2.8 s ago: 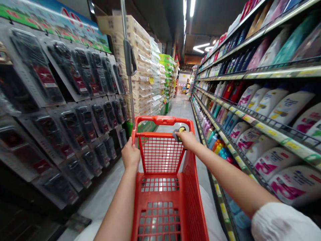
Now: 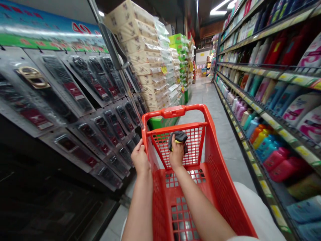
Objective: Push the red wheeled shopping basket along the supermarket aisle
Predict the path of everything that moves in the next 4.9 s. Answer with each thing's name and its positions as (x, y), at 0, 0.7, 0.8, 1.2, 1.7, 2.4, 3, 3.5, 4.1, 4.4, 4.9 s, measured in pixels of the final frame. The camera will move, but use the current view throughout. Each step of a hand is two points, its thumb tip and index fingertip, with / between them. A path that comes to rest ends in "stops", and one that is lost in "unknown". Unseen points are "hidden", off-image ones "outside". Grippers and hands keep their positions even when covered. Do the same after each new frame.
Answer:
red wheeled shopping basket: (187, 177) (188, 180) (189, 180) (190, 179) (188, 178) (184, 184) (184, 189) (182, 182) (187, 177) (186, 177) (183, 177)
gray and yellow cleaning cloth: (179, 140) (160, 164) (157, 157) (164, 172) (151, 150) (150, 143) (157, 160) (155, 153) (157, 157) (164, 179) (196, 142)
left hand: (143, 145)/(142, 138) (141, 143)/(143, 139) (141, 143)/(144, 139) (138, 144)/(143, 140) (134, 147)/(142, 141) (130, 146)/(143, 139) (128, 146)/(144, 140) (141, 142)/(144, 139) (143, 144)/(147, 141) unknown
right hand: (174, 150)/(174, 134) (155, 160)/(154, 154) (152, 156)/(153, 148) (158, 169)/(158, 163) (148, 158)/(147, 146) (149, 153)/(143, 147) (154, 162)/(143, 156) (152, 151)/(148, 139) (154, 162)/(154, 149) (161, 180)/(157, 170) (191, 144)/(199, 136)

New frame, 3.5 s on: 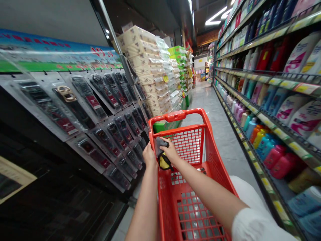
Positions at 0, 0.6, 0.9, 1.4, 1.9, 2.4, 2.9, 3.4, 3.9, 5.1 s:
gray and yellow cleaning cloth: (162, 152) (164, 156) (171, 177) (198, 142) (178, 138) (202, 141) (198, 137) (193, 155) (180, 154) (195, 153)
right hand: (160, 150)/(156, 140) (162, 161)/(161, 149) (168, 178)/(164, 169) (193, 143)/(200, 136) (173, 143)/(175, 135) (195, 148)/(196, 137) (195, 149)/(194, 135) (190, 154)/(200, 148) (180, 161)/(172, 150) (194, 157)/(189, 153)

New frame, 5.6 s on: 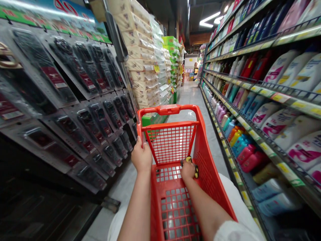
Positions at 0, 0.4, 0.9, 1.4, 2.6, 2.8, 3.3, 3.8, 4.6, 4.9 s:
red wheeled shopping basket: (173, 173) (173, 173) (175, 176) (174, 175) (177, 176) (175, 178) (177, 179) (178, 182) (176, 184) (175, 184)
gray and yellow cleaning cloth: (190, 165) (160, 169) (181, 168) (192, 170) (161, 172) (165, 181) (166, 178) (171, 182) (161, 190) (167, 211)
right hand: (186, 164)/(183, 165) (153, 177)/(150, 173) (176, 172)/(171, 166) (187, 170)/(187, 171) (156, 183)/(152, 172) (163, 192)/(159, 186) (165, 186)/(159, 176) (168, 195)/(162, 182) (159, 203)/(153, 191) (166, 230)/(156, 211)

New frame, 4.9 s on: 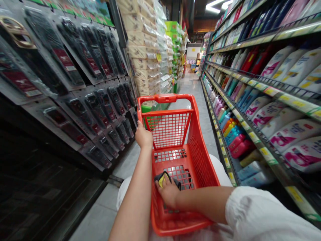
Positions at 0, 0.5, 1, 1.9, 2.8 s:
gray and yellow cleaning cloth: (165, 181) (173, 163) (164, 170) (151, 159) (150, 158)
right hand: (163, 193)/(156, 181) (177, 169)/(171, 163) (167, 178)/(163, 177) (151, 158)/(150, 145) (149, 162)/(143, 155)

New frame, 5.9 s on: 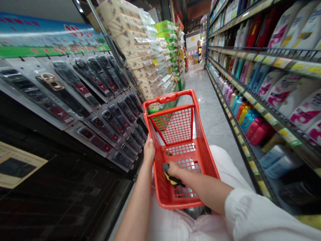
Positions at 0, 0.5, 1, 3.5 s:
gray and yellow cleaning cloth: (171, 175) (165, 168) (171, 186) hidden
right hand: (165, 171)/(164, 169) (160, 168)/(159, 162) (166, 186)/(165, 180) unknown

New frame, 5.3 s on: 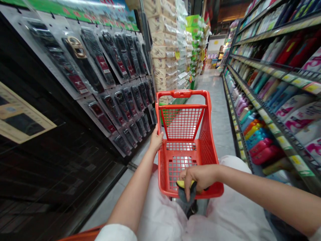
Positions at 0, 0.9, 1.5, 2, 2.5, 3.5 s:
red wheeled shopping basket: (185, 143) (188, 136) (185, 138) (183, 141) stops
gray and yellow cleaning cloth: (186, 191) (211, 176) (218, 170) (223, 169) (221, 173) (217, 182)
left hand: (163, 132)/(159, 122) (172, 137)/(162, 127) (192, 149)/(190, 148) (199, 149)/(195, 148) (198, 148)/(195, 151) (190, 155)/(188, 159)
right hand: (197, 192)/(186, 202) (214, 180)/(207, 182) (222, 175)/(215, 176) (225, 172)/(220, 174) unknown

